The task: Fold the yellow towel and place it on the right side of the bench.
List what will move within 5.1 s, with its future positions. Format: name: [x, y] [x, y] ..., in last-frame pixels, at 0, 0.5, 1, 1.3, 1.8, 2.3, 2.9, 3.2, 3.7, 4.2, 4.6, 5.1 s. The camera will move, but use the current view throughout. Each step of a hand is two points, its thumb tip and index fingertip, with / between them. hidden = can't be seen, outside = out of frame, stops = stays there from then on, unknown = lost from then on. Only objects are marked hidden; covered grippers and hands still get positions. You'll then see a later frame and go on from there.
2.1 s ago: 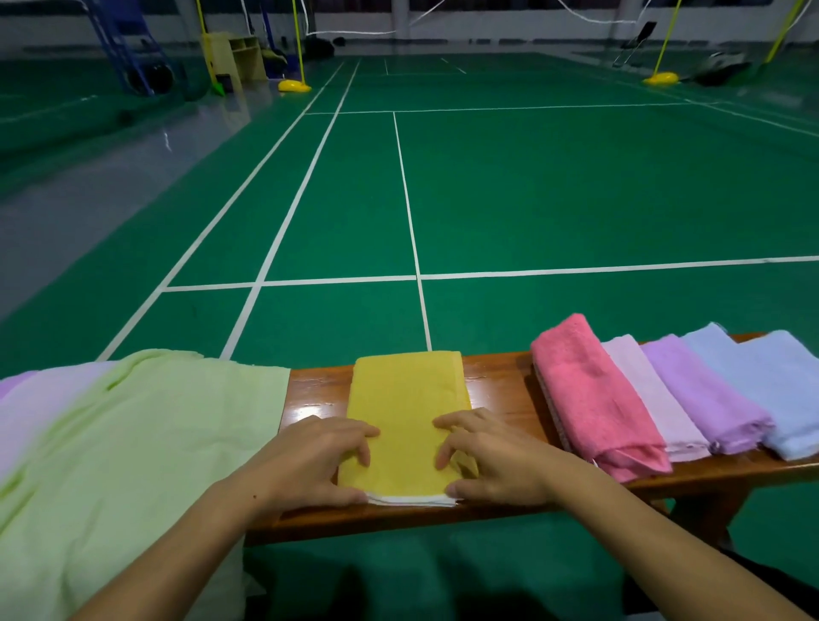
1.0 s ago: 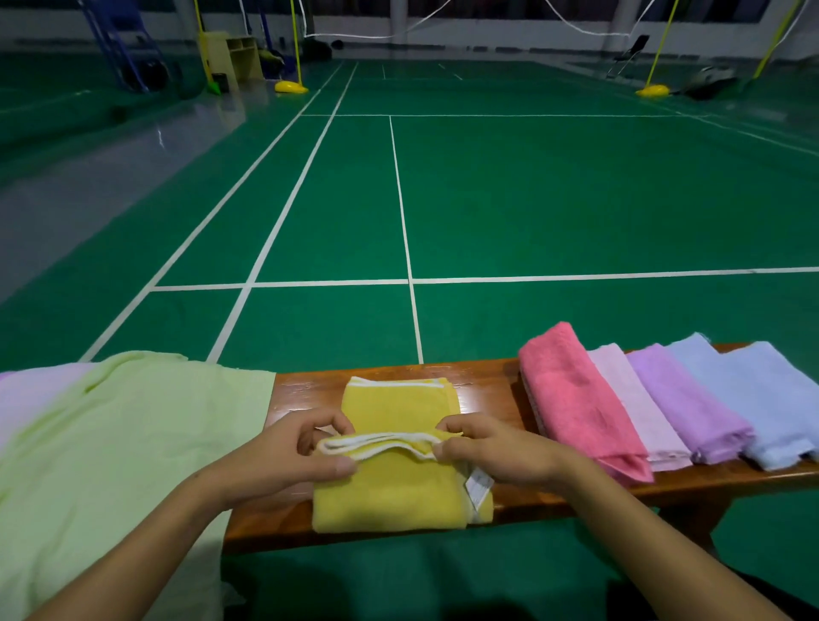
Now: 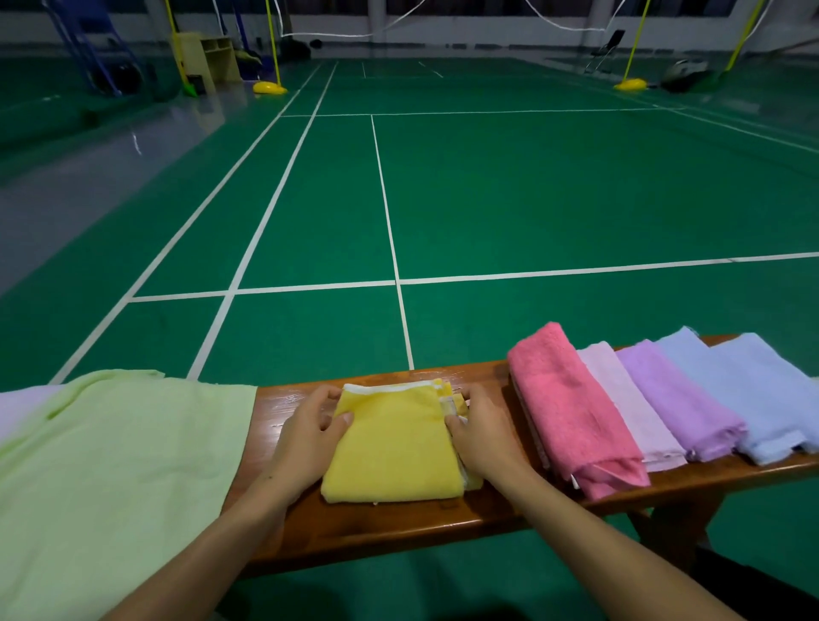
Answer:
yellow towel: [397, 443] [395, 440] [390, 439] [392, 440] [391, 438] [393, 431] [390, 454] [391, 451] [389, 459] [392, 457] [419, 428] [624, 356]
left hand: [348, 412]/[350, 397] [344, 401]/[329, 379] [378, 450]/[372, 398] [362, 455]/[360, 410] [341, 500]/[348, 453] [339, 446]/[345, 438] [340, 428]/[323, 435] [363, 435]/[363, 409] [368, 432]/[344, 403] [367, 422]/[358, 404] [389, 379]/[365, 360] [632, 328]/[588, 283]
right hand: [451, 410]/[456, 399] [443, 403]/[460, 389] [401, 455]/[399, 404] [425, 448]/[427, 402] [428, 498]/[421, 442] [436, 460]/[432, 438] [424, 425]/[443, 413] [420, 418]/[429, 392] [406, 442]/[411, 425] [383, 465]/[408, 394] [442, 434]/[439, 379] [657, 364]/[652, 337]

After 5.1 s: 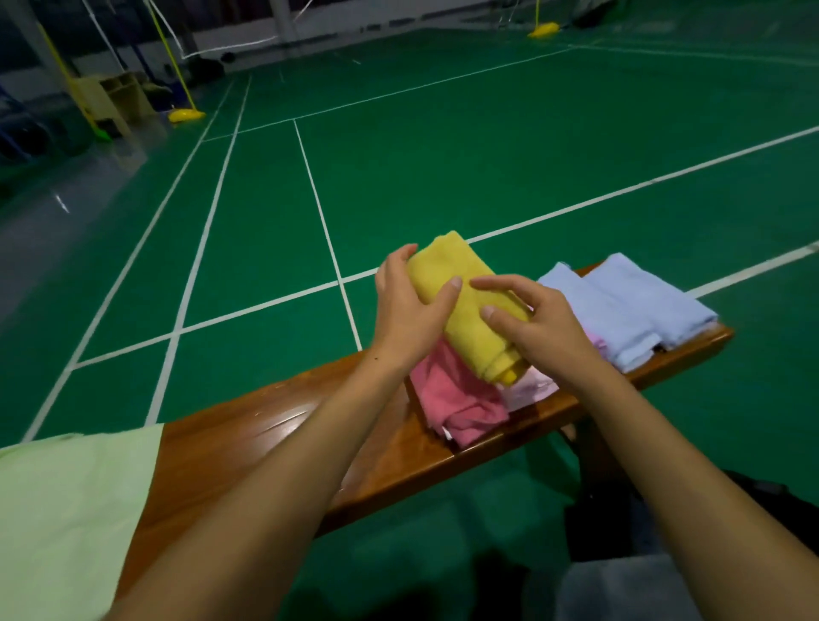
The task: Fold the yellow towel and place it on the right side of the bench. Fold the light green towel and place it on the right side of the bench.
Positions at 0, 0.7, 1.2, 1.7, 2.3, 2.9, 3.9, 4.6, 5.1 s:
yellow towel: [470, 307] [497, 344] [506, 342] stops
light green towel: [67, 525] [67, 525] [67, 525] [40, 602] [121, 557] [297, 479] [254, 475] [229, 440] [189, 396]
left hand: [457, 281]/[419, 249] [460, 329]/[447, 308] [121, 462]/[121, 461] outside outside [181, 454]/[183, 435] [9, 409]/[31, 403] outside outside
right hand: [484, 309]/[475, 286] [496, 331]/[498, 315] [249, 411]/[249, 397] [99, 541]/[115, 539] [212, 424]/[228, 436] [345, 430]/[337, 388] [308, 325]/[301, 288] [309, 269]/[307, 261] [266, 248]/[290, 273]

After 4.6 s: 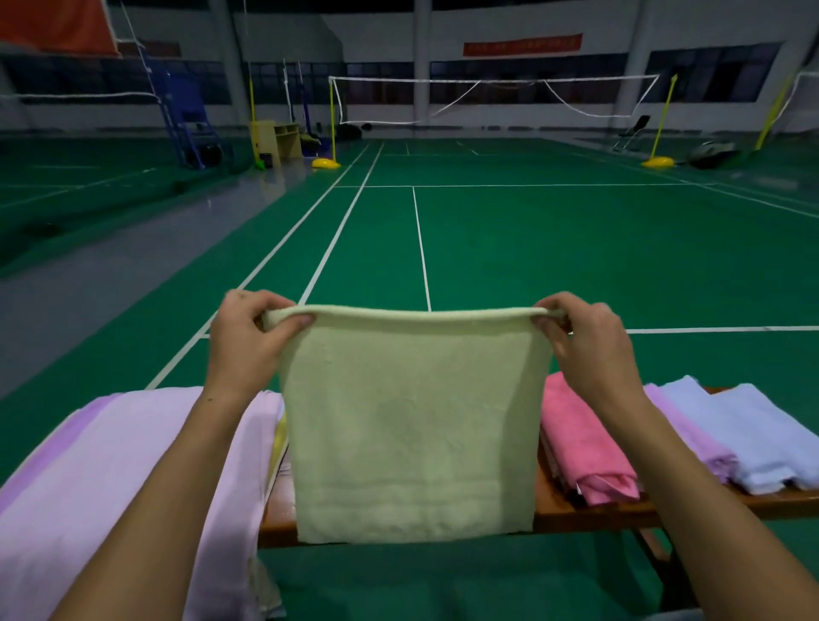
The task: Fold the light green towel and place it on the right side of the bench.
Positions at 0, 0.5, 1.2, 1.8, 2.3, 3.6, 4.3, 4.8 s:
light green towel: [413, 425] [406, 380] [405, 452] [398, 472] [404, 474] [394, 472] [383, 465] [383, 453]
left hand: [307, 318]/[300, 312] [291, 301]/[283, 306] [314, 360]/[310, 363] [322, 376]/[316, 354] [375, 424]/[380, 413] [425, 442]/[433, 438] [418, 428]/[411, 417] [392, 409]/[371, 411]
right hand: [540, 319]/[537, 313] [532, 299]/[534, 319] [489, 353]/[503, 370] [470, 384]/[480, 369] [483, 462]/[505, 469] [481, 489]/[481, 487] [442, 417]/[435, 415] [447, 401]/[440, 392]

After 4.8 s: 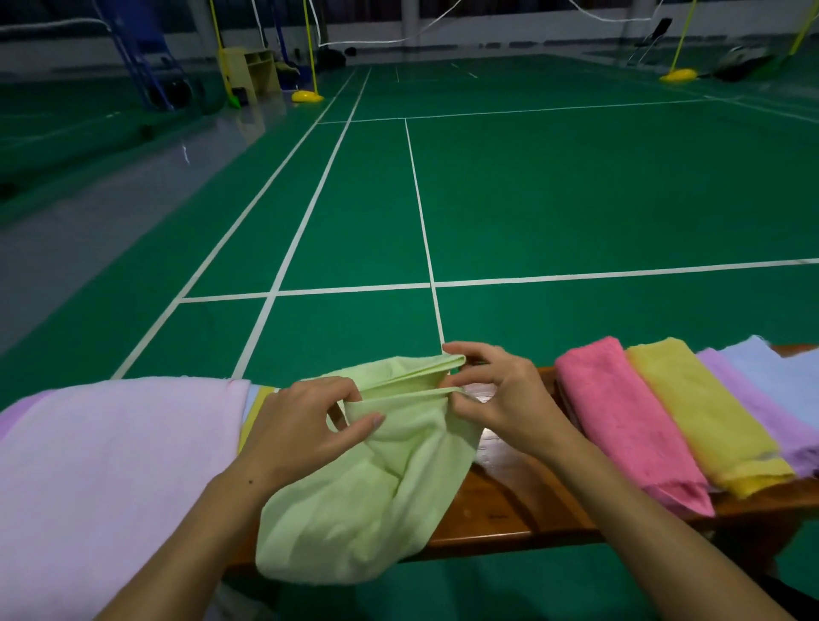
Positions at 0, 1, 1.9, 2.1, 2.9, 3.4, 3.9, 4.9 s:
light green towel: [371, 467] [441, 377] [429, 478] [431, 480] [433, 473] [425, 464] [424, 445] [446, 496]
left hand: [379, 417]/[351, 418] [332, 282]/[325, 285] [383, 365]/[373, 342] [379, 381]/[378, 361] [396, 530]/[394, 494] [397, 553]/[396, 490] [397, 501]/[395, 481] [407, 459]/[402, 454]
right hand: [454, 396]/[443, 384] [516, 253]/[517, 257] [471, 357]/[459, 337] [488, 377]/[468, 363] [447, 513]/[450, 491] [459, 549]/[447, 482] [448, 501]/[453, 478] [472, 467]/[455, 463]

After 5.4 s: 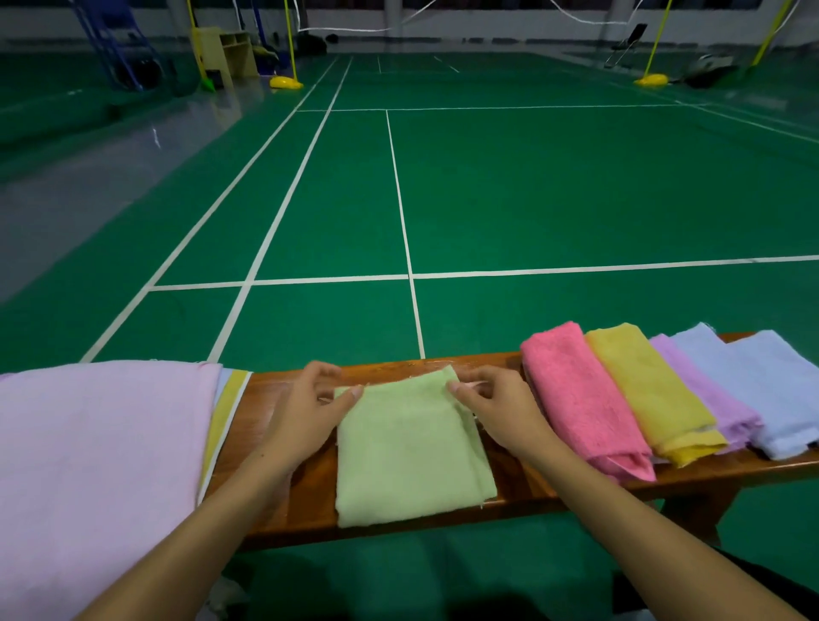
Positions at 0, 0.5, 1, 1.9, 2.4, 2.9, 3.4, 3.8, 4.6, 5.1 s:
light green towel: [411, 448] [405, 450] [408, 438] [409, 437] [396, 443] [399, 459] [385, 445] [447, 419] [717, 363] [706, 366]
left hand: [363, 386]/[348, 377] [395, 455]/[384, 401] [372, 498]/[373, 444] [356, 418]/[358, 422] [386, 436]/[395, 412] [373, 428]/[349, 425] [369, 398]/[348, 386] [412, 355]/[392, 356] [697, 338]/[665, 301] [689, 353]/[661, 329]
right hand: [450, 382]/[454, 383] [425, 447]/[415, 405] [425, 486]/[425, 454] [445, 405]/[458, 421] [417, 431]/[404, 406] [410, 450]/[416, 425] [378, 454]/[390, 388] [467, 420]/[460, 369] [722, 379]/[721, 357] [703, 386]/[697, 367]

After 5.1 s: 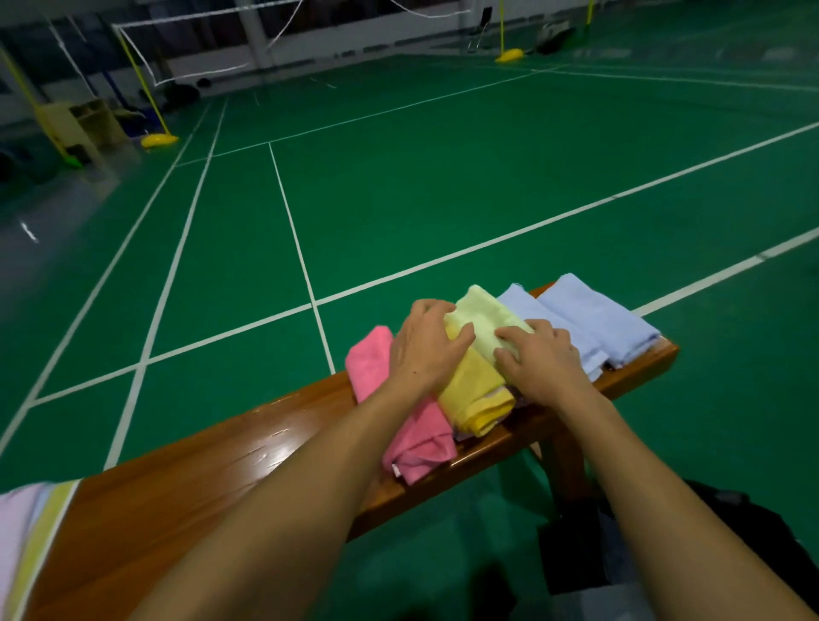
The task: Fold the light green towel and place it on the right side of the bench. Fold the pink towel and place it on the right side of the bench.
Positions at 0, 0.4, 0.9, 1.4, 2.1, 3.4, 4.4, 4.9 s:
light green towel: [493, 330] [451, 353] stops
pale pink towel: [13, 525] [13, 525] [13, 525] outside outside [132, 574] [111, 471] [35, 483]
left hand: [471, 324]/[455, 307] [218, 393]/[213, 390] outside outside [59, 554]/[79, 530] [13, 515]/[16, 492] outside outside
right hand: [501, 347]/[500, 330] [349, 369]/[346, 351] [6, 602]/[30, 575] outside [186, 417]/[193, 421] [275, 408]/[269, 395] [239, 296]/[248, 303] [216, 295]/[262, 334]

